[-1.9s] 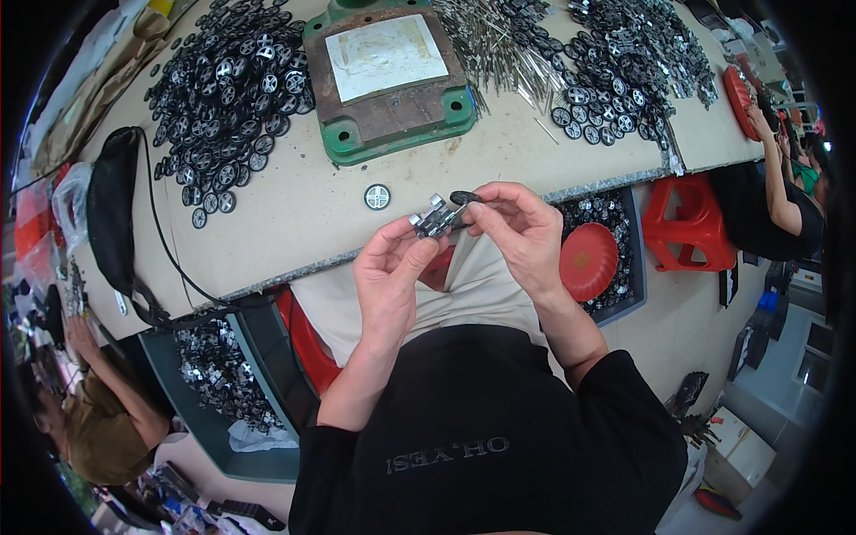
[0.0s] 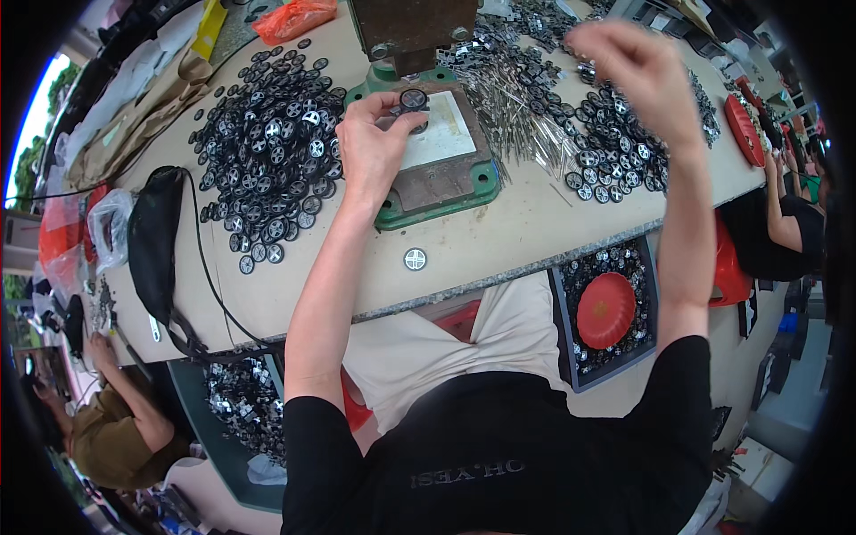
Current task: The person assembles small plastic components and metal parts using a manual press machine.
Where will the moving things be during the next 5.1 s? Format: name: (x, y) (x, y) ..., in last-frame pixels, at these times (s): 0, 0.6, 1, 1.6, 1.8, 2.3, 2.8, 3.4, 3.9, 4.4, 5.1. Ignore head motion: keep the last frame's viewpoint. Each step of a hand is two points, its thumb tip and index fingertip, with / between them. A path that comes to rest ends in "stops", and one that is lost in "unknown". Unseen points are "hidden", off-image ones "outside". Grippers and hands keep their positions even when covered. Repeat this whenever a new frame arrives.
metal chassis with axle and wheel: (409, 114) (411, 114) (409, 116) (250, 256) (202, 394) hidden hidden hidden hidden hidden hidden
black and silver toy wheel: (413, 99) (418, 101) (419, 107) (251, 250) (201, 383) hidden hidden hidden hidden hidden hidden
black and silver toy wheel: (416, 258) (416, 258) (416, 258) (416, 258) (416, 258) (417, 258) (446, 263) (449, 261) (451, 261) (451, 255) (456, 262)
left hand: (424, 115)/(409, 103) (422, 119)/(402, 107) (419, 119)/(401, 107) (254, 265)/(237, 243) (206, 389)/(188, 383) (413, 264)/(406, 244) (448, 268)/(450, 243) (440, 263)/(446, 241) (444, 263)/(450, 240) (446, 263)/(450, 236) (446, 270)/(454, 244)

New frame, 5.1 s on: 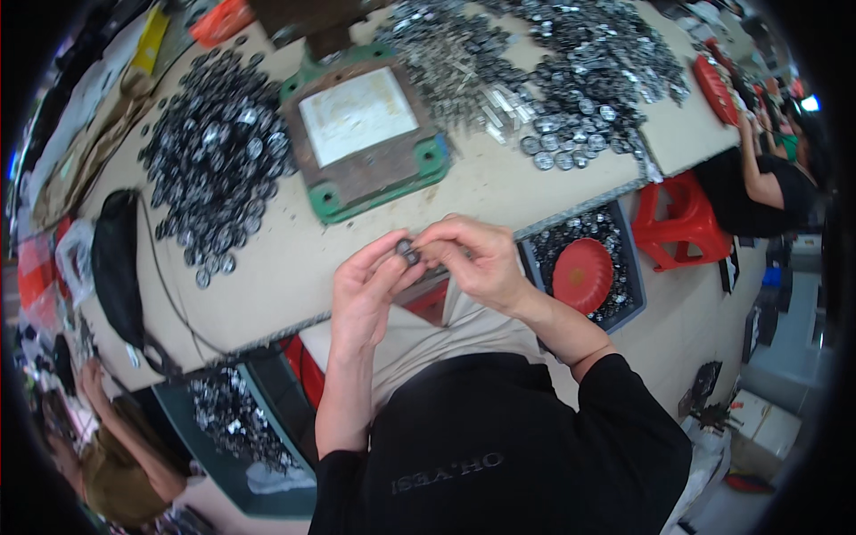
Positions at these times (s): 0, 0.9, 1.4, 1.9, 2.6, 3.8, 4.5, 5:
black and silver toy wheel: (407, 250) (403, 242) (402, 255) (410, 261) stops
thin metal axle rod: hidden (421, 235) (422, 241) (437, 245) stops
small metal chassis: hidden (512, 54) (481, 177) (464, 213) (461, 215) (458, 211) (458, 213) (462, 220)
left hand: (397, 260)/(403, 231) (396, 252)/(398, 222) (395, 263)/(397, 231) (410, 267)/(409, 236) stops
right hand: (430, 245)/(422, 240) (520, 58)/(522, 50) (502, 188)/(508, 173) (471, 232)/(471, 202) (463, 233)/(467, 204) (463, 225)/(461, 203) (461, 232)/(464, 205) (461, 241)/(468, 216)

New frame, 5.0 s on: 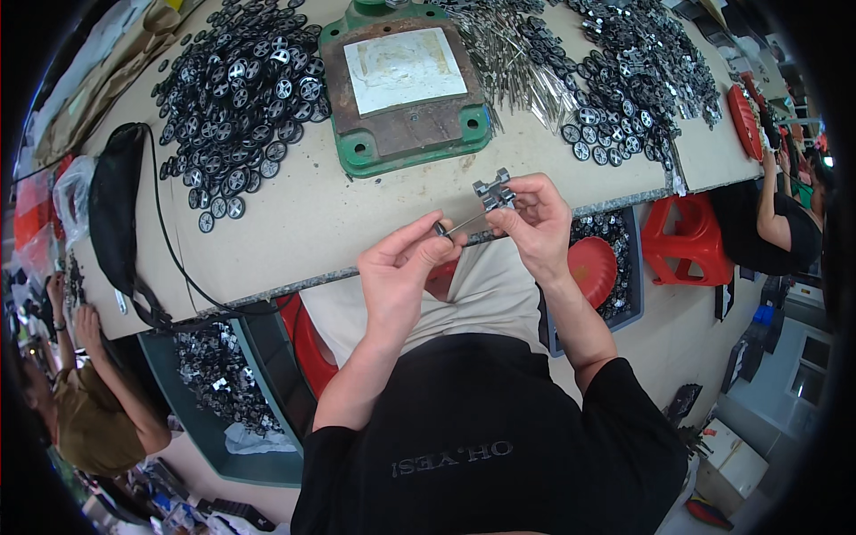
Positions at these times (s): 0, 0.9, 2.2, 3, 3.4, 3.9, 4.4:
small metal chassis: (495, 194) (466, 214) (457, 213) (448, 211) (453, 218) (457, 230) (441, 207)
black and silver toy wheel: (571, 134) (571, 134) (501, 181) (483, 198) (483, 213) (484, 228) (428, 200)
left hand: (440, 239)/(438, 212) (448, 245)/(440, 216) (436, 231)/(442, 199) (442, 237)/(430, 200) (437, 238)/(439, 205) (458, 258)/(449, 215) (438, 216)/(434, 195)
right hand: (491, 216)/(501, 190) (467, 230)/(476, 204) (508, 188)/(499, 175) (488, 217)/(491, 197) (481, 228)/(477, 201) (479, 243)/(477, 222) (555, 22)/(556, 17)

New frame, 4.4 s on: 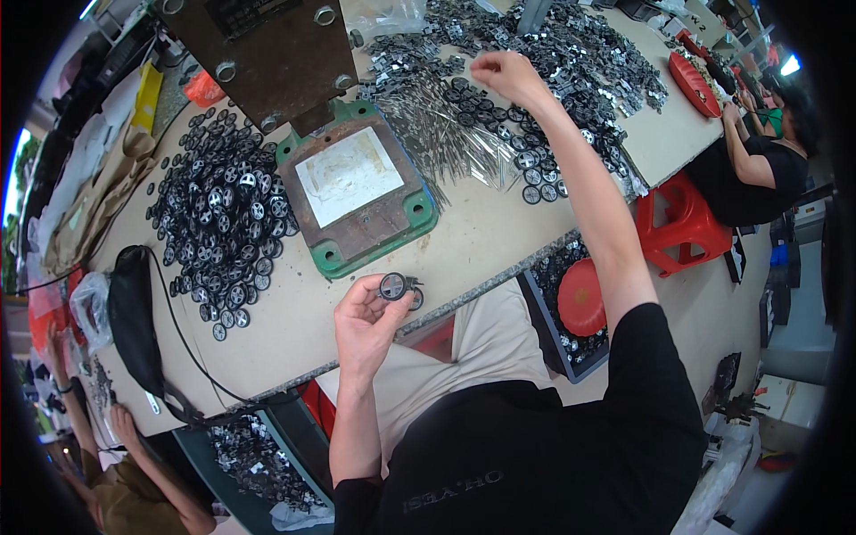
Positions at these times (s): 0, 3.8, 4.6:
black and silver toy wheel: (413, 298) (222, 382) hidden
small metal chassis: (408, 288) (213, 380) hidden
black and silver toy wheel: (392, 286) (205, 382) hidden
left hand: (407, 296)/(399, 278) (219, 389)/(203, 373) (233, 292)/(220, 287)

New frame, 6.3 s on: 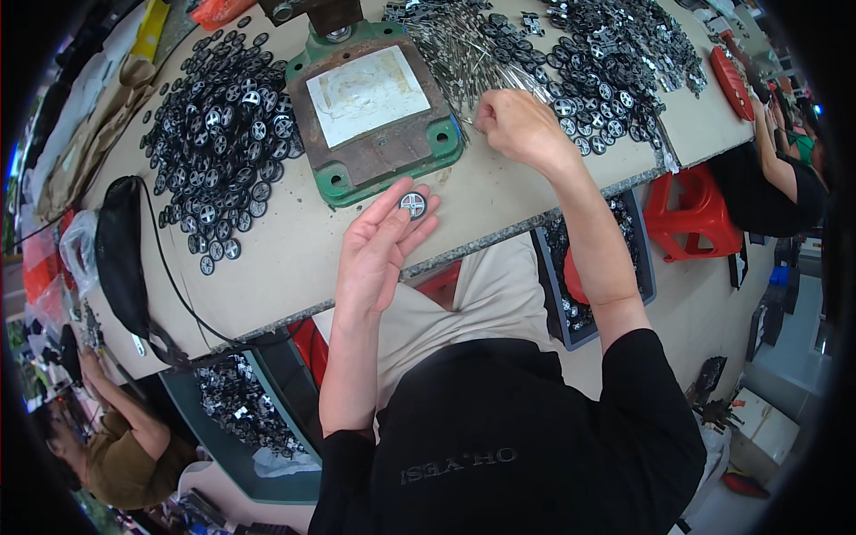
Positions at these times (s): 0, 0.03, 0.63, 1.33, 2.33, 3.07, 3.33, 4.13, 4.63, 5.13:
thin metal axle rod: (472, 126) (472, 126) (417, 196) hidden (439, 203) (442, 199) (443, 193) (449, 195) (446, 204) (445, 206)
small metal chassis: (532, 23) (532, 23) (532, 23) (532, 23) hidden (470, 145) (468, 162) (473, 167) (470, 183) (471, 181)
left hand: (401, 209)/(411, 181) (401, 209)/(411, 181) (405, 210)/(414, 183) (407, 220)/(414, 191) (408, 213)/(421, 189) (415, 211)/(425, 187) (416, 209)/(423, 186) (426, 215)/(423, 189) (427, 222)/(420, 196) (428, 225)/(422, 201)
right hand: (489, 116)/(492, 114) (490, 116)/(494, 115) (428, 191)/(419, 188) (428, 214)/(423, 204) (519, 19)/(536, 17) (492, 142)/(467, 135) (487, 164)/(473, 146) (475, 184)/(474, 160) (471, 197)/(469, 175) (471, 198)/(468, 182)

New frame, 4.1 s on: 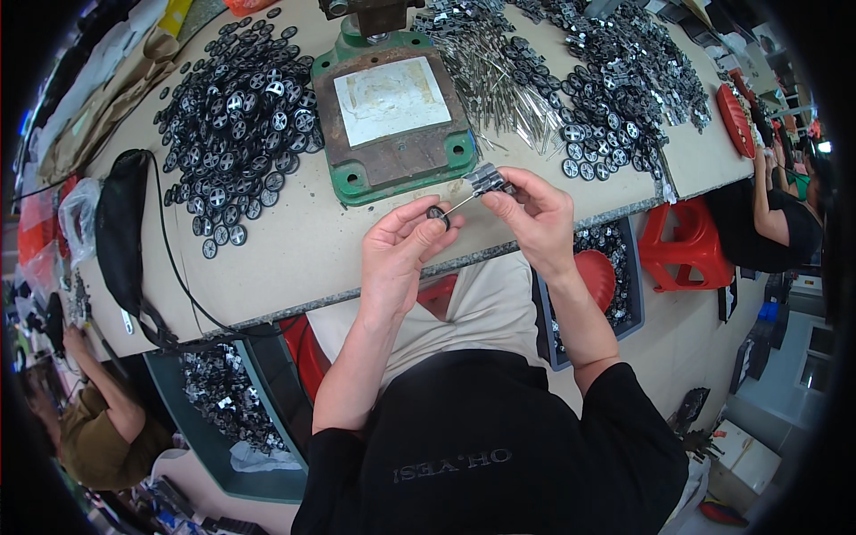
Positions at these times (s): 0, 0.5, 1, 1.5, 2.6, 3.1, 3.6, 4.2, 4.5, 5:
black and silver toy wheel: (437, 218) (437, 221) (434, 222) (435, 222) (448, 234) (445, 231) stops
thin metal axle rod: (460, 205) (457, 213) (456, 215) (455, 219) (466, 224) (463, 221) stops
small metal chassis: (487, 181) (482, 195) (482, 193) (480, 200) (486, 202) (482, 200) (476, 211) (464, 217) (465, 215) (478, 206)
left hand: (437, 221)/(436, 196) (437, 228)/(432, 203) (438, 231)/(434, 208) (440, 233)/(434, 206) (438, 227)/(454, 216) (442, 234)/(443, 212) (437, 237)/(435, 212) (434, 230)/(445, 208) stops
right hand: (487, 197)/(488, 173) (481, 209)/(482, 188) (481, 210)/(480, 194) (478, 215)/(478, 202) (488, 214)/(485, 204) (480, 220)/(479, 211) (477, 223)/(479, 206) (464, 229)/(470, 214) (466, 230)/(472, 216) (478, 225)/(475, 206)

